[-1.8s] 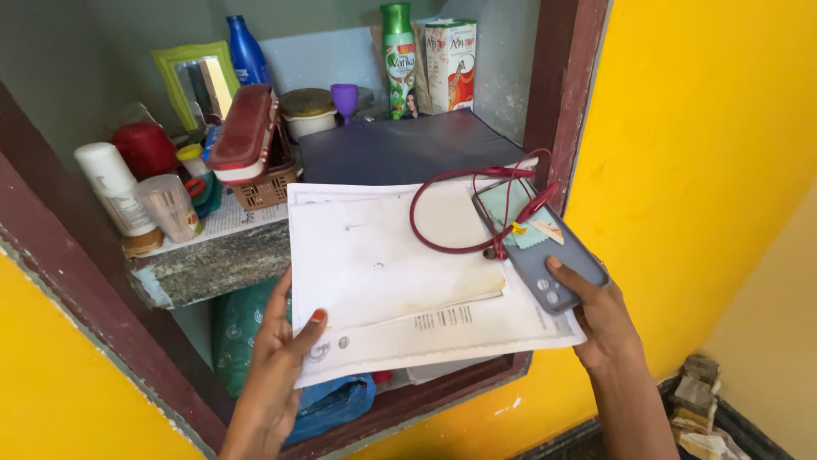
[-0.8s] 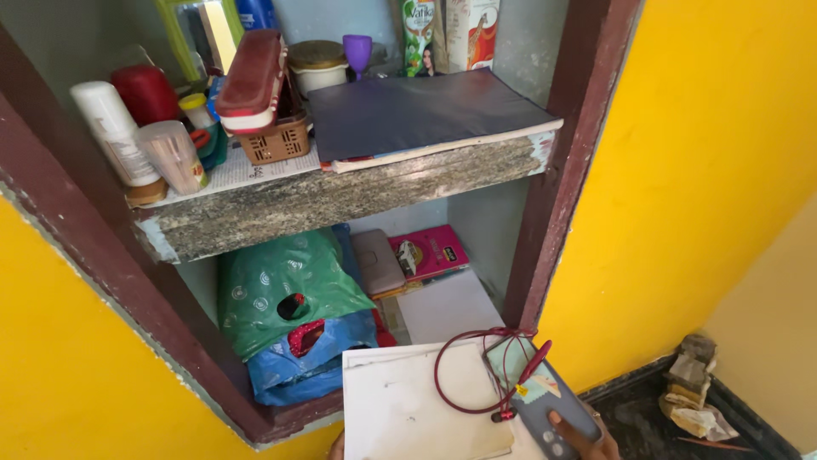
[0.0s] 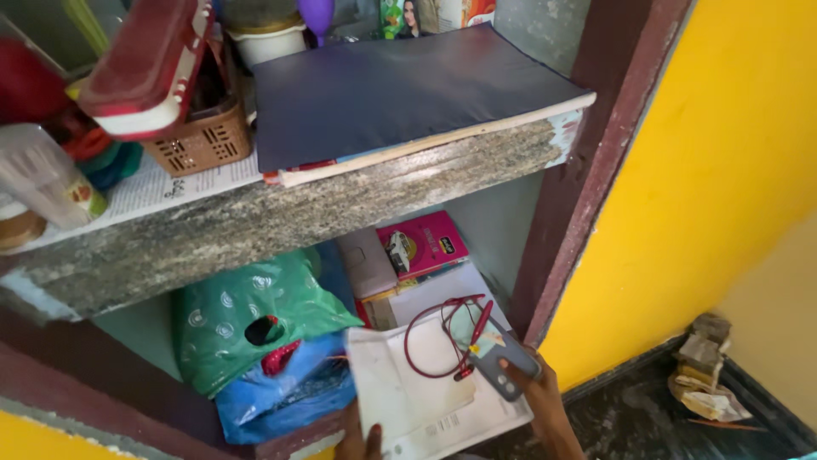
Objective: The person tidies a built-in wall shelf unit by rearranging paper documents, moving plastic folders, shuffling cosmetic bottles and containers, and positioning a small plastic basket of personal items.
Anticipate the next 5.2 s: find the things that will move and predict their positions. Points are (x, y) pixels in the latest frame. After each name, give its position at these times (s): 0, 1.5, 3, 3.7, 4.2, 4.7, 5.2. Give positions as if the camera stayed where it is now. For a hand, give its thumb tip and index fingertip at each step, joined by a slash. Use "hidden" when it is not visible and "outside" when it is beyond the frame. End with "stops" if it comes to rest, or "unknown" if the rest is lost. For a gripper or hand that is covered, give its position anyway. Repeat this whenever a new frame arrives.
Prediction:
stack of white papers: (431, 383) (434, 330) (423, 288) (429, 268) (429, 254) (423, 257) (423, 257)
maroon neckband earphones: (447, 337) (447, 289) (432, 259) (421, 247) (420, 235) stops
grey phone: (495, 353) (481, 307) (466, 272) (465, 252) (452, 243) stops
pinkish-grey wallet: (366, 262) (376, 268) (370, 256) (384, 279) (377, 261) stops
left hand: (375, 414)/(361, 383) (383, 313)/(375, 291) (381, 250)/(385, 233) (402, 298)/(409, 283) stops
right hand: (505, 365)/(508, 350) (486, 337)/(496, 326) (467, 306)/(478, 297) (465, 272)/(475, 277) (461, 283)/(478, 266) (464, 284)/(471, 267) (457, 286)/(455, 272)

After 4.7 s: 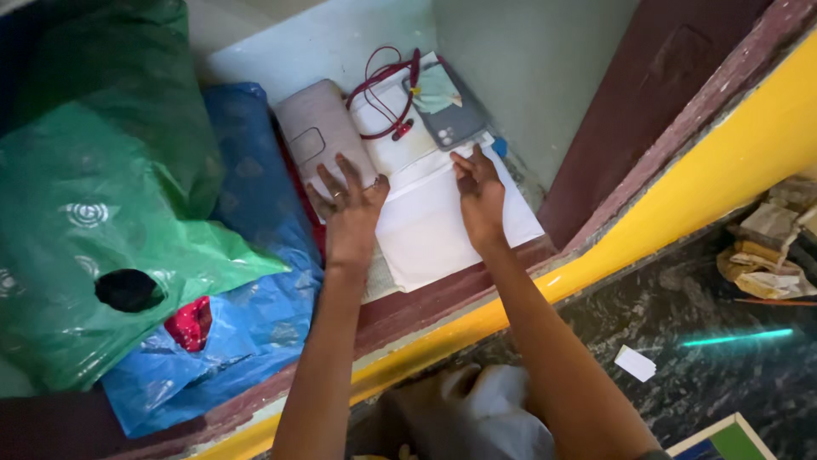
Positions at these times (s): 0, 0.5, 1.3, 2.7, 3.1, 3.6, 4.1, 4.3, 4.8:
pinkish-grey wallet: (324, 143) (327, 139) (310, 135) stops
navy blue plastic folder: hidden hidden hidden hidden outside outside (485, 180) (489, 257) (479, 327)
left hand: (364, 194)/(370, 177) (368, 195)/(376, 174) (392, 263)/(387, 233) unknown
right hand: (464, 173)/(476, 144) (453, 178)/(450, 156) (446, 242)/(456, 210) unknown

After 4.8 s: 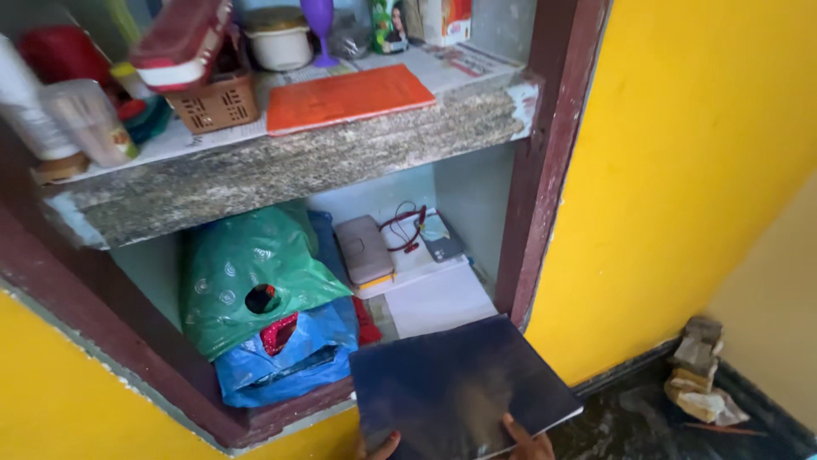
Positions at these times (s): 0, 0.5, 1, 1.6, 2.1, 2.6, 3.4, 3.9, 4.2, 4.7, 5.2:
navy blue plastic folder: (460, 394) (432, 302) (399, 250) (403, 247) (403, 244) (404, 256) (415, 268) (429, 246) (432, 250) (438, 244) (430, 244)
left hand: (401, 424)/(389, 396) (381, 349)/(351, 323) (360, 268)/(348, 251) (361, 274)/(350, 249) (363, 275)/(350, 249) (370, 283)/(345, 262) (382, 297)/(369, 285) (405, 273)/(393, 264) (389, 272)/(403, 272) (410, 260)/(411, 262) (332, 226)/(347, 228)
right hand: (508, 406)/(516, 396) (495, 324)/(501, 312) (424, 247)/(421, 252) (432, 268)/(433, 265) (429, 263)/(436, 267) (428, 279)/(440, 272) (458, 265)/(458, 247) (477, 266)/(453, 261) (461, 270)/(453, 270) (469, 270)/(461, 274) (472, 277)/(466, 277)

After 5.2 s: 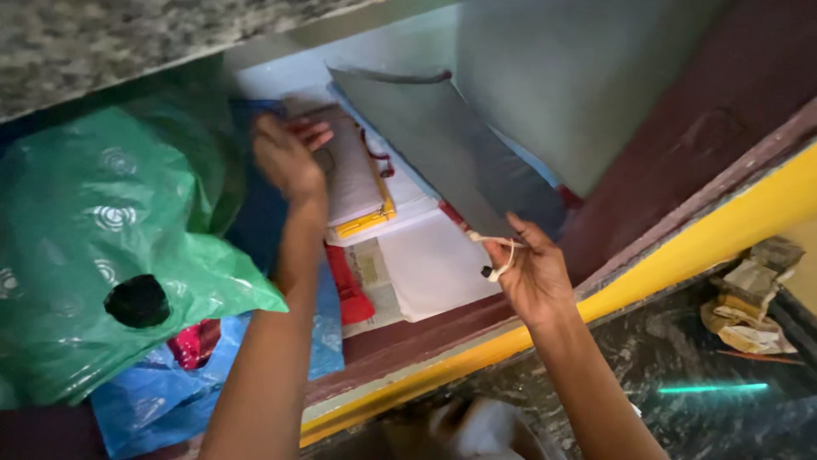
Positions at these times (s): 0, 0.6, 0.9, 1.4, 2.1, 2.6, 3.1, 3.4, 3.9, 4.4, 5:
maroon neckband earphones: (378, 156) (396, 144) (373, 143) (321, 112) (328, 127) (318, 141) (294, 142) (299, 153) stops
navy blue plastic folder: (447, 156) (460, 128) (456, 116) (441, 177) (448, 161) (457, 160) (456, 161) (455, 160) (458, 159) (457, 155) (432, 169)
left hand: (266, 113)/(298, 117) (413, 193)/(398, 145) (317, 94)/(315, 91) (309, 119)/(311, 101) (341, 166)/(345, 141) (350, 167)/(340, 145) (342, 167)/(341, 137) (384, 197)/(374, 173) (407, 194)/(408, 164) (433, 218)/(412, 202) (406, 274)/(395, 232)
right hand: (518, 220)/(507, 218) (539, 211)/(519, 203) (536, 201)/(521, 195) (477, 235)/(487, 218) (492, 205)/(517, 201) (488, 208)/(526, 195) (490, 210)/(529, 198) (498, 208)/(533, 206) (487, 212)/(546, 201) (485, 218)/(546, 199) (495, 253)/(514, 242)

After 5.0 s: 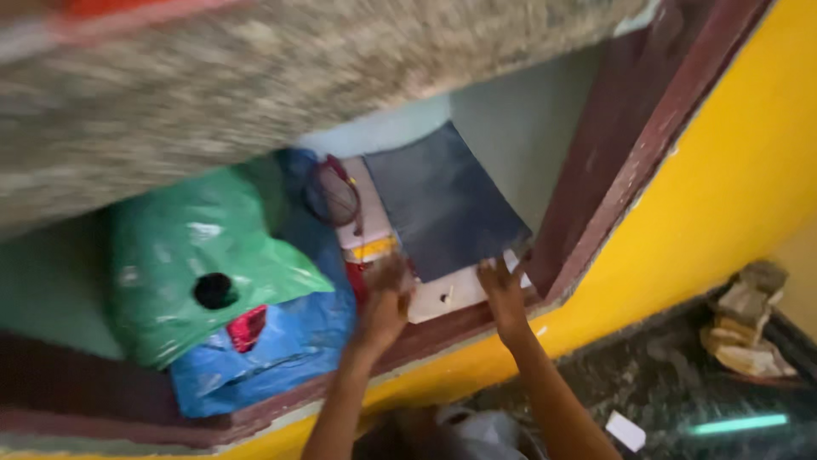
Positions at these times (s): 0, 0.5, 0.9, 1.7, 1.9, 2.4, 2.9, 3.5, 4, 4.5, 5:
orange notebook: hidden outside outside outside outside outside outside outside outside (261, 2) (424, 307)
left hand: (409, 287)/(399, 254) (360, 418)/(353, 363) unknown
right hand: (484, 271)/(502, 262) (440, 307)/(438, 272) unknown

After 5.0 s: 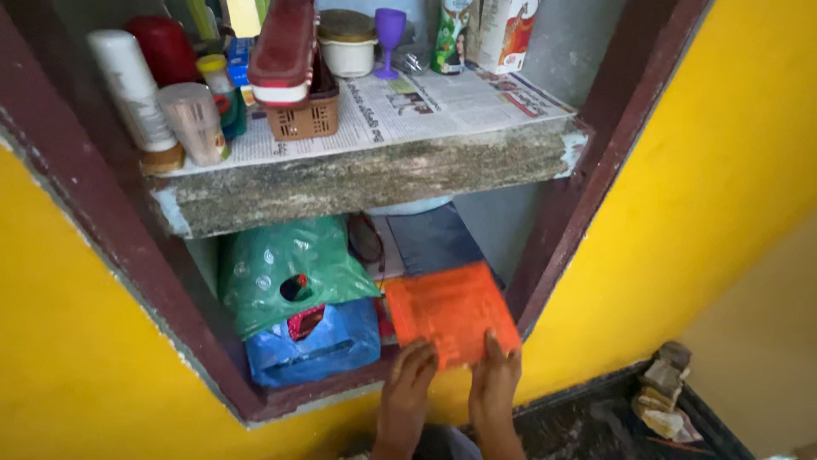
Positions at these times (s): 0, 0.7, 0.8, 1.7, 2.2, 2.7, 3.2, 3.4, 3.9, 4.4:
orange notebook: (451, 314) (458, 248) (451, 239) (450, 239) (450, 239) (448, 236) (448, 230) (438, 232) stops
left hand: (424, 384)/(434, 360) (421, 285)/(424, 260) (402, 255)/(411, 221) (449, 293)/(454, 285) (447, 293)/(440, 273) (448, 311)/(430, 259) (445, 263)/(433, 261) (444, 300)/(441, 289) (440, 420)/(439, 419) (418, 292)/(433, 269)
right hand: (491, 337)/(501, 332) (490, 253)/(492, 257) (484, 238)/(495, 243) (455, 293)/(455, 284) (455, 303)/(454, 285) (453, 312)/(458, 266) (452, 304)/(452, 271) (445, 316)/(449, 286) (433, 418)/(427, 390) (475, 287)/(455, 268)

